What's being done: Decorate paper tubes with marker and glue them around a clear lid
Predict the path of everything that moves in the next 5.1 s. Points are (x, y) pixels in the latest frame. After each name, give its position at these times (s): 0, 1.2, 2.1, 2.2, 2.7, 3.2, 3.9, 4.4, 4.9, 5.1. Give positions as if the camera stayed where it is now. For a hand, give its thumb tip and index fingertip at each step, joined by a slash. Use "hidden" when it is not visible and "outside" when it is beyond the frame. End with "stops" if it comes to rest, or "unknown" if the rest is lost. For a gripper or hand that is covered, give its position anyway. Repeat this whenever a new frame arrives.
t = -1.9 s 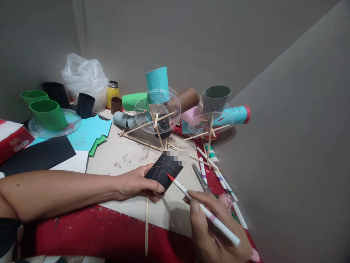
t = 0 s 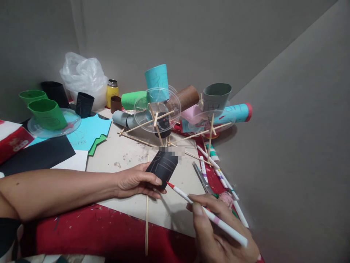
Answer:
black paper tube: (162, 168) (163, 168) (163, 168) (163, 168) (163, 170) (164, 171) (163, 168) (168, 179) (170, 182) (171, 184)
white marker with red tip: (207, 213) (207, 213) (203, 216) (203, 217) (202, 219) (194, 214) (208, 216) (233, 199) (209, 181) (206, 182)
left hand: (163, 186)/(163, 173) (165, 189)/(164, 175) (165, 191)/(164, 176) (165, 191)/(164, 176) (166, 195)/(164, 176) (167, 198)/(165, 177) (164, 192)/(165, 174) (162, 202)/(168, 184) (161, 206)/(171, 190) (160, 208)/(173, 192)
right hand: (195, 203)/(190, 201) (195, 203)/(192, 200) (190, 207)/(187, 202) (190, 208)/(187, 203) (191, 209)/(186, 204) (184, 208)/(180, 202) (193, 206)/(191, 203) (217, 191)/(218, 177) (196, 179)/(194, 169) (194, 177)/(190, 171)

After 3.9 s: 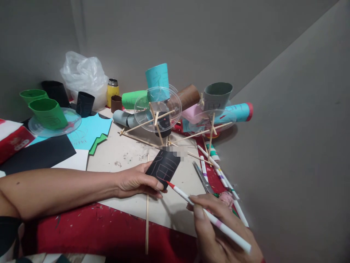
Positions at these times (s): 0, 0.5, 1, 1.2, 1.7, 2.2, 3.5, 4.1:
black paper tube: (164, 167) (169, 179) (170, 181) (172, 184) (176, 176) (180, 176) (179, 176) (186, 171)
white marker with red tip: (208, 216) (233, 198) (210, 181) (207, 181) (216, 184) (218, 182) (219, 184) (226, 181)
left hand: (164, 191)/(165, 173) (163, 201)/(169, 183) (161, 206)/(172, 190) (160, 207)/(173, 191) (173, 201)/(173, 169) (172, 198)/(173, 173) (164, 176)/(170, 178) (167, 167)/(164, 162)
right hand: (194, 206)/(191, 202) (217, 190)/(219, 177) (196, 178)/(195, 168) (195, 177)/(190, 171) (202, 179)/(198, 170) (206, 179)/(203, 173) (208, 179)/(202, 172) (213, 174)/(210, 167)

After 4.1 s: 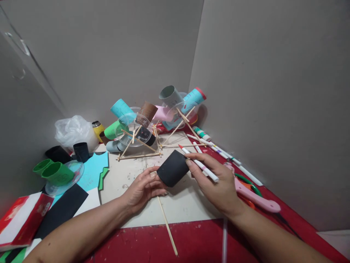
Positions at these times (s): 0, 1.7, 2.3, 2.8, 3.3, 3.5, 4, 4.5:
black paper tube: (173, 169) (175, 169) (173, 171) (168, 175) (155, 162) (157, 164) (160, 169) (159, 169)
white marker with red tip: (198, 162) (203, 159) (198, 161) (195, 167) (213, 169) (215, 183) (194, 183) (186, 181)
left hand: (158, 173)/(160, 169) (163, 184)/(162, 170) (163, 190)/(166, 172) (167, 194)/(168, 177) (143, 171)/(160, 176) (147, 174)/(159, 175) (165, 183)/(158, 171) (164, 183)/(155, 169)
right hand: (188, 161)/(183, 158) (191, 156)/(189, 153) (187, 160)/(187, 157) (184, 168)/(183, 163) (198, 167)/(196, 156) (199, 180)/(198, 165) (186, 182)/(176, 175) (181, 181)/(170, 174)

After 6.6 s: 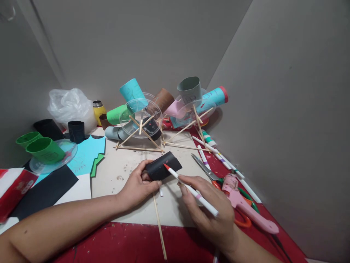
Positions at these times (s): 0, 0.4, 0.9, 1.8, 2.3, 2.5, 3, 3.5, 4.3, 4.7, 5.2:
white marker with red tip: (190, 189) (191, 188) (193, 188) (181, 193) (192, 192) (188, 190) (183, 193) (185, 189) (199, 185) (196, 183) (200, 183)
left hand: (164, 184)/(156, 165) (164, 184)/(156, 165) (164, 183)/(155, 165) (165, 184)/(157, 166) (164, 182)/(156, 166) (164, 183)/(156, 166) (164, 183)/(157, 167) (164, 181)/(156, 166) (166, 179)/(156, 167) (166, 179)/(156, 166) (163, 176)/(155, 165)
right hand: (185, 187)/(178, 181) (186, 186)/(177, 180) (187, 185)/(180, 179) (177, 191)/(167, 185) (187, 189)/(178, 185) (183, 187)/(175, 184) (178, 191)/(171, 189) (180, 188)/(173, 183) (191, 182)/(186, 177) (189, 181)/(183, 176) (192, 179)/(187, 176)

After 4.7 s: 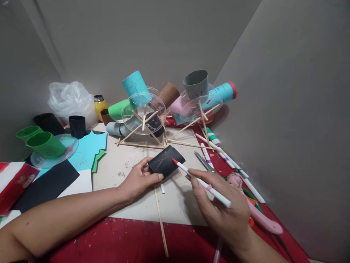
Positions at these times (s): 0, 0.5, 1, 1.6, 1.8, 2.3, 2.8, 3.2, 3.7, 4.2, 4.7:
left hand: (168, 176)/(158, 163) (166, 174)/(157, 162) (167, 175)/(157, 163) (166, 172)/(157, 163) stops

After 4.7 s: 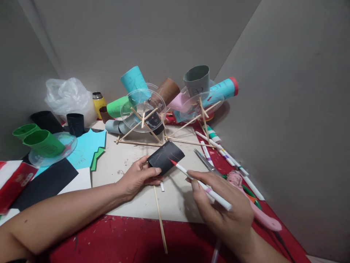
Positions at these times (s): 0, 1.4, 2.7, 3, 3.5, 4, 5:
white marker with red tip: (201, 184) (196, 189) (202, 185) (196, 188) (195, 189) (201, 187) (197, 191)
right hand: (194, 181)/(186, 177) (190, 186)/(181, 181) (196, 181)/(189, 178) (191, 184)/(184, 183) (191, 186)/(183, 183) (195, 183)/(188, 182) (191, 188)/(182, 183)

